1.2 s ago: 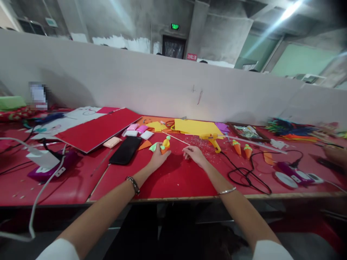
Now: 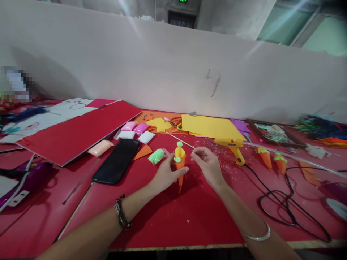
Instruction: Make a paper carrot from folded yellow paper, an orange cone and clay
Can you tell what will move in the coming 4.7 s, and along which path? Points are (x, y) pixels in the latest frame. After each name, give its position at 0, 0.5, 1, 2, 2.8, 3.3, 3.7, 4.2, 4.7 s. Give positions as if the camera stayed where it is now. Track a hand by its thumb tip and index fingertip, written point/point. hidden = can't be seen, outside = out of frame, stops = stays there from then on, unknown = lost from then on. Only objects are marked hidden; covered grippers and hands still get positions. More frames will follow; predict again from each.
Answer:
orange paper cone carrot with yellow top: (180, 162) (179, 165) (179, 166) (179, 167) (181, 168) (190, 161) (187, 165) (183, 171) (183, 171)
bag of green clay: (157, 156) (157, 156) (157, 156) (157, 156) (157, 156) (163, 157) (167, 157) (173, 159) (179, 165)
left hand: (188, 167)/(183, 158) (189, 170)/(183, 158) (188, 171)/(183, 160) (187, 173)/(184, 159) (188, 175)/(186, 153) (171, 157)/(168, 147) (172, 159)/(169, 152) (176, 164)/(175, 154) (179, 169)/(182, 153)
right hand: (193, 154)/(193, 152) (187, 163)/(183, 158) (186, 163)/(182, 161) (185, 161)/(184, 159) (181, 167)/(185, 146) (191, 155)/(192, 145) (186, 161)/(187, 151) (190, 158)/(185, 157) (183, 166)/(179, 163)

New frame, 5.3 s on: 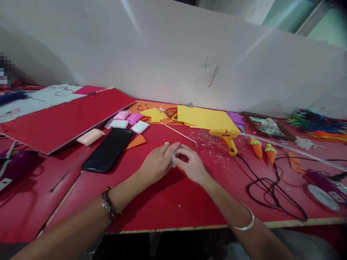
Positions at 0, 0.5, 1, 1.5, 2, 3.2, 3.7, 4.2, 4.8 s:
orange paper cone carrot with yellow top: (176, 159) (176, 159) (176, 159) (176, 159) (176, 159) (176, 159) (176, 159) (176, 158) (170, 147)
bag of green clay: (173, 158) (170, 151) (156, 140) (157, 141) (158, 142) (157, 142) (158, 143) (150, 144) (150, 144)
left hand: (173, 159)/(179, 145) (172, 155)/(174, 140) (158, 145)/(158, 131) (159, 146)/(158, 134) (160, 146)/(159, 135) (160, 146)/(158, 137) (162, 146)/(161, 136) (176, 159)/(166, 157) (174, 151)/(171, 137)
right hand: (173, 158)/(173, 160) (180, 149)/(180, 150) (187, 143)/(182, 144) (185, 144)/(182, 144) (183, 146)/(185, 145) (184, 146)/(182, 142) (187, 143)/(184, 144) (179, 150)/(177, 150) (186, 144)/(185, 143)

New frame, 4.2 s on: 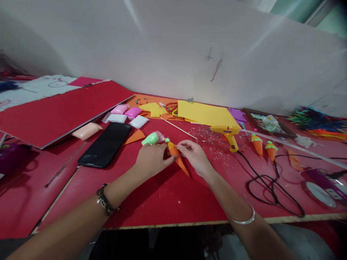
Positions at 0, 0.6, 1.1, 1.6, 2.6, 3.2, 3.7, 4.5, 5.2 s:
orange paper cone carrot with yellow top: (176, 155) (170, 143) (170, 147) (172, 147) (174, 151) (173, 152) stops
left hand: (175, 155)/(165, 153) (174, 147)/(170, 133) (178, 149)/(175, 140) (178, 149)/(174, 138) (182, 155)/(178, 144) (181, 158)/(179, 142) (181, 159)/(179, 142) (180, 156)/(171, 133) (155, 142)/(153, 131)
right hand: (179, 146)/(177, 146) (186, 140)/(185, 139) (183, 142)/(183, 138) (184, 142)/(183, 138) (179, 147)/(175, 146) (176, 149)/(176, 139) (176, 149)/(177, 140) (175, 149)/(176, 140) (184, 142)/(184, 138)

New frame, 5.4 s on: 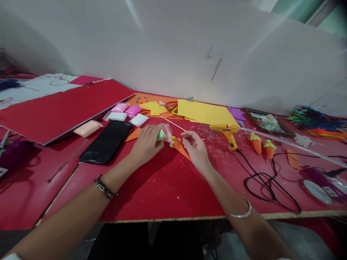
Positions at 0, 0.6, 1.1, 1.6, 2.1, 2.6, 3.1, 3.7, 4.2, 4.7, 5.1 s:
bag of green clay: (163, 134) (171, 146) (170, 147) (170, 147) (166, 142) (154, 133) (148, 132) stops
small green clay piece: hidden hidden hidden hidden (187, 136) (183, 135) (176, 141) (184, 136) (183, 137) hidden hidden
left hand: (162, 140)/(164, 126) (173, 152)/(178, 133) (172, 152)/(174, 127) (173, 151)/(175, 127) (168, 145)/(171, 124) (156, 139)/(156, 124) (175, 147)/(178, 141) (172, 140)/(173, 143) (171, 138)/(170, 140) (164, 133)/(163, 128) (168, 134)/(166, 136)
right hand: (184, 140)/(182, 136) (174, 150)/(172, 147) (174, 151)/(169, 148) (176, 151)/(172, 153) (191, 135)/(187, 135) (185, 138)/(185, 136) (180, 142)/(177, 140) (187, 137)/(184, 138) (183, 140)/(183, 136) (183, 140)/(179, 136) (182, 140)/(182, 141)

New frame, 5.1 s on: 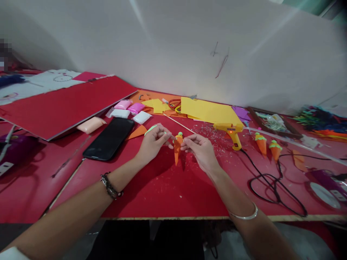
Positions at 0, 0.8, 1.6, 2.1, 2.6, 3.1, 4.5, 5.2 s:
left hand: (172, 132)/(170, 134) (170, 131)/(172, 131) (167, 131)/(171, 128) (166, 127)/(167, 141) (170, 131)/(174, 128) (169, 130)/(169, 133) (178, 147)/(174, 146) (180, 145)/(178, 140)
right hand: (185, 139)/(185, 140) (189, 137)/(184, 133) (187, 138)/(184, 135) (185, 139)/(182, 136) (189, 135)/(184, 138) (195, 133)/(191, 140) (187, 136)/(184, 140) (188, 136)/(186, 136)

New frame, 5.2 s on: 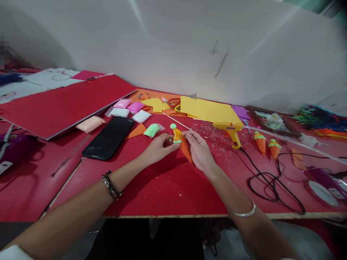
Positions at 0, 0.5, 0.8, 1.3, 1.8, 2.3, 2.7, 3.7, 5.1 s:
orange paper cone carrot with yellow top: (182, 143) (181, 142) (180, 141) (180, 142) (180, 142) (180, 142) (180, 142) (179, 141) (184, 135)
right hand: (188, 135)/(185, 135) (184, 139)/(183, 133) (186, 137)/(182, 133) (187, 137)/(184, 133) (184, 138)/(182, 137) (183, 138)/(184, 131) (183, 138)/(183, 133) (181, 141)/(180, 131) (180, 142)/(182, 129)

